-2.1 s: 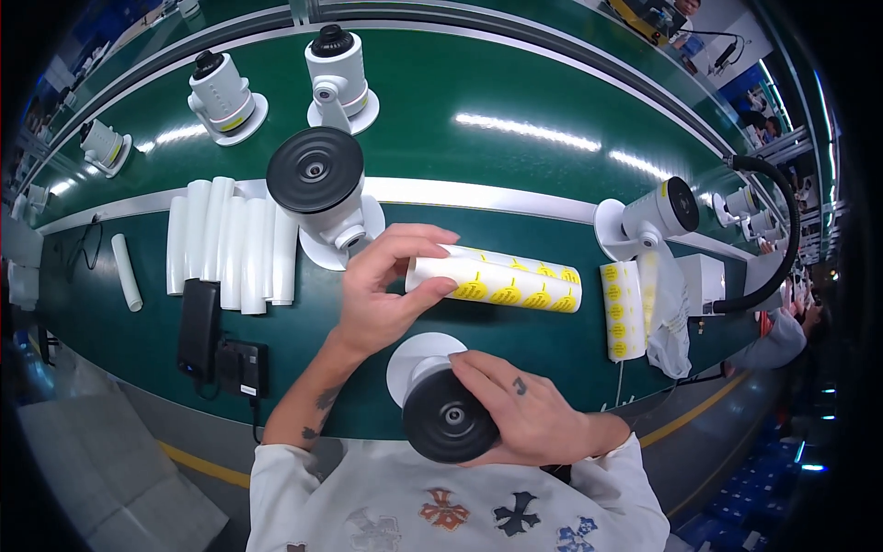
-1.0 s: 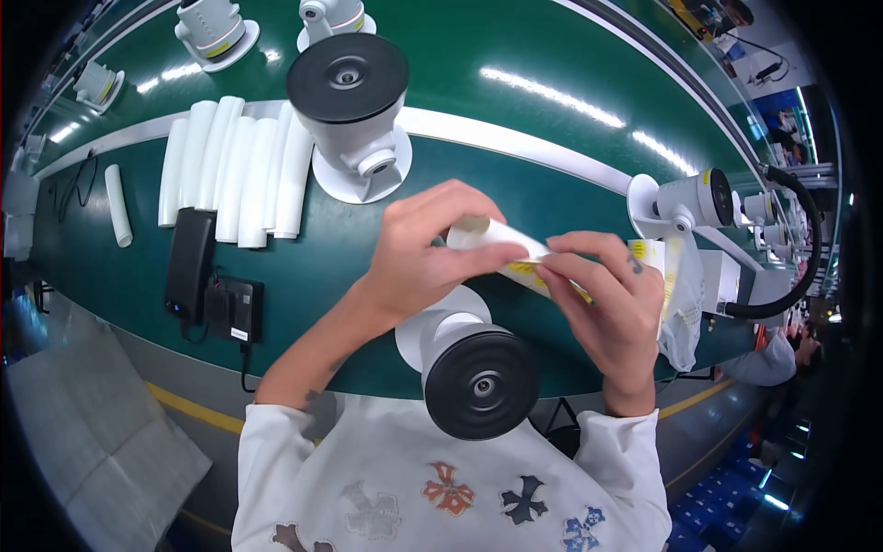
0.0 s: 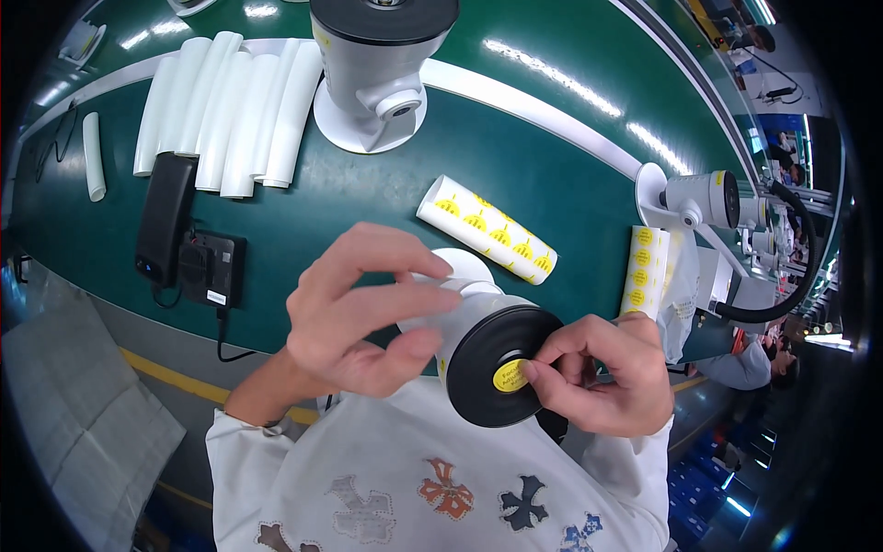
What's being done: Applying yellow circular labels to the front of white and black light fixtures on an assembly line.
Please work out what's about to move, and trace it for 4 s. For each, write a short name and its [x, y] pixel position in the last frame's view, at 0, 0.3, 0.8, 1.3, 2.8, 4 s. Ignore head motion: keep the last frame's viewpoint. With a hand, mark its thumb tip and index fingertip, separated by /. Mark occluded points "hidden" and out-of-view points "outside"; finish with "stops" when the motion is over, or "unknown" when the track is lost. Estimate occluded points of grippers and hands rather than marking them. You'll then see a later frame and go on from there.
white light fixture with black face: [483, 345] [483, 345] [483, 345] [484, 342] [495, 344] [614, 316]
left hand: [444, 327]/[446, 291] [457, 361]/[463, 329] [450, 372]/[468, 353] [491, 441]/[506, 388] [477, 436]/[499, 397] [433, 265]/[490, 225]
right hand: [531, 372]/[548, 364] [532, 367]/[550, 366] [532, 367]/[551, 365] [531, 369]/[547, 360] [533, 344]/[528, 281] [646, 414]/[621, 232]

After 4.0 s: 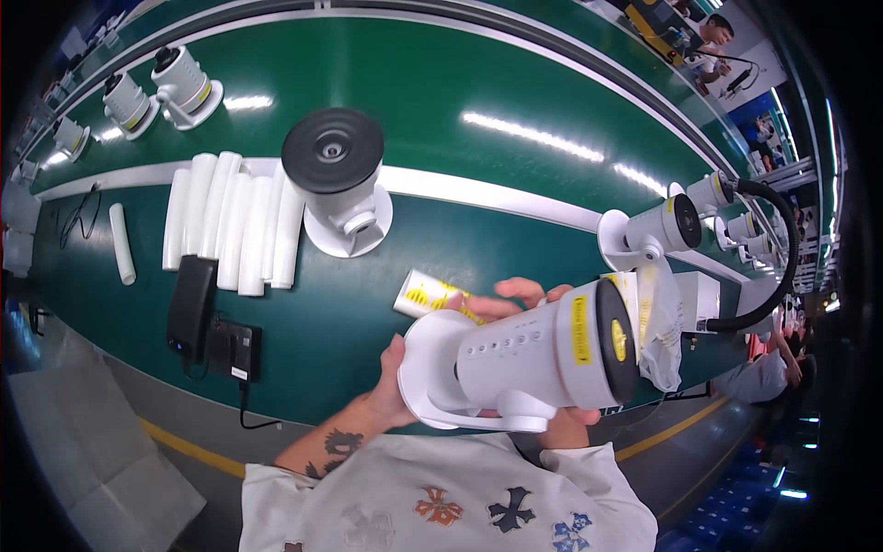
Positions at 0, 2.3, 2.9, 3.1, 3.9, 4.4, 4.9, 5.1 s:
white light fixture with black face: [524, 359] [458, 84] stops
white light fixture with black face: [653, 230] [648, 231] [486, 409] [479, 399] stops
rolled sheet of yellow labels: [441, 301] [455, 287] [447, 295] [450, 293] [471, 289] [489, 279] [480, 290] [499, 310]
left hand: [400, 340]/[457, 303] [451, 309]/[433, 241] [451, 319]/[426, 246] [442, 307]/[424, 272] [474, 299]/[485, 267] [494, 288]/[487, 262] [458, 305]/[438, 251] [446, 317]/[428, 266]
right hand: [598, 440]/[544, 290] [648, 242]/[707, 223] [528, 455]/[503, 378] [513, 452]/[482, 366] [496, 300]/[504, 274] [520, 287]/[524, 277] [575, 318]/[583, 313] [550, 414]/[557, 405]

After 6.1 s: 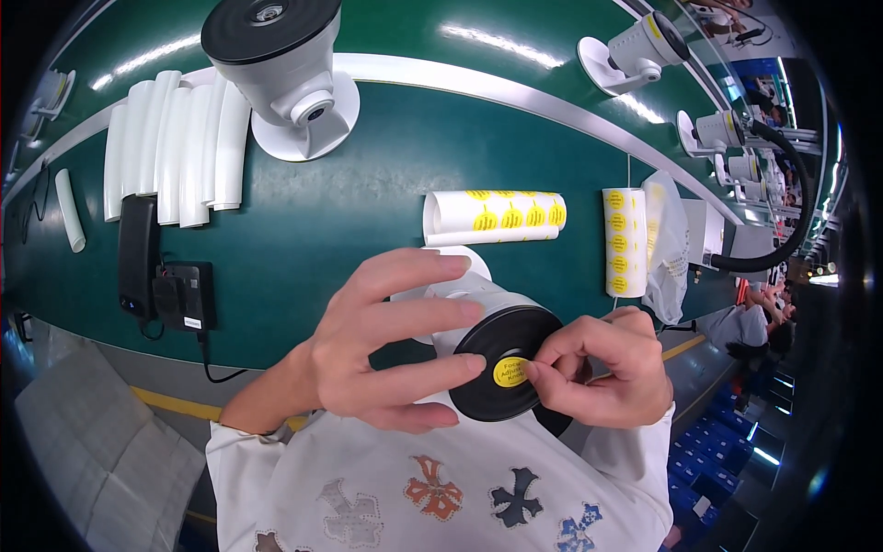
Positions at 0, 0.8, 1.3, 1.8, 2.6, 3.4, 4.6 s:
white light fixture with black face: [486, 342] [490, 341] [491, 338] [487, 339] [480, 329] [522, 273] [606, 51]
left hand: [449, 431]/[470, 363] [468, 384]/[475, 358] [482, 424]/[499, 385] [491, 419]/[523, 370] [468, 401]/[493, 371] [374, 211]/[460, 220] [443, 229]/[427, 154]
right hand: [533, 370]/[551, 371] [535, 370]/[549, 366] [535, 370]/[549, 366] [534, 330]/[540, 266] [489, 372]/[450, 277] [544, 355]/[536, 212] [619, 46]/[631, 14]

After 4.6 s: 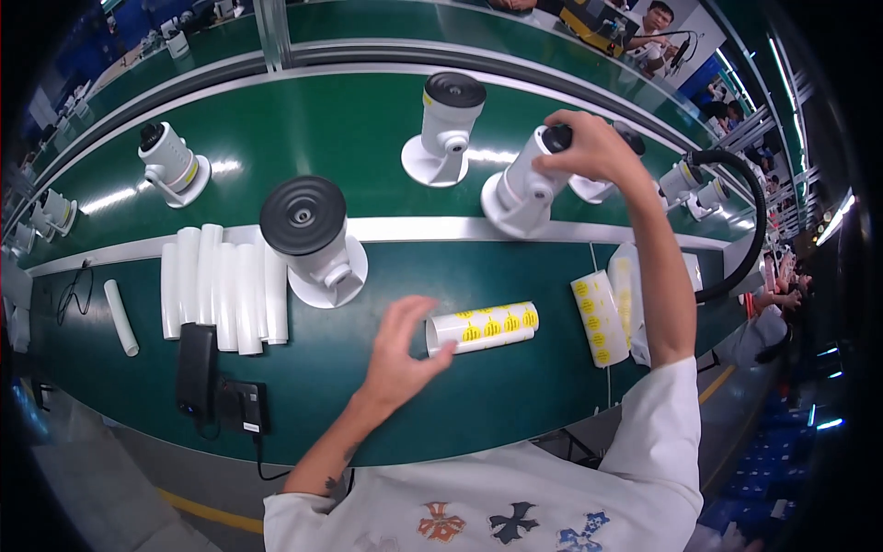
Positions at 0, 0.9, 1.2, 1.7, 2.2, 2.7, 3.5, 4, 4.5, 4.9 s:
white light fixture with black face: [531, 179] [468, 149] stops
white light fixture with black face: [444, 128] [515, 238] [492, 411] [458, 414] stops
rolled sheet of yellow labels: [483, 328] [394, 362] [433, 322] [481, 317] [477, 332] [479, 335] [439, 344] stops
left hand: [443, 348]/[422, 294] [352, 401]/[320, 361] [394, 350]/[380, 325] [446, 323]/[443, 305] [465, 346]/[464, 318] [464, 338]/[459, 321] [427, 439]/[439, 426] [439, 459]/[459, 446] [443, 459]/[467, 445] [459, 471]/[475, 445]
right hand: [546, 164]/[553, 126] [551, 249]/[578, 132] [546, 456]/[514, 382] [518, 443]/[502, 379] [507, 340]/[509, 322] [508, 343]/[512, 333] [503, 436]/[516, 428] [505, 433]/[514, 424] unknown

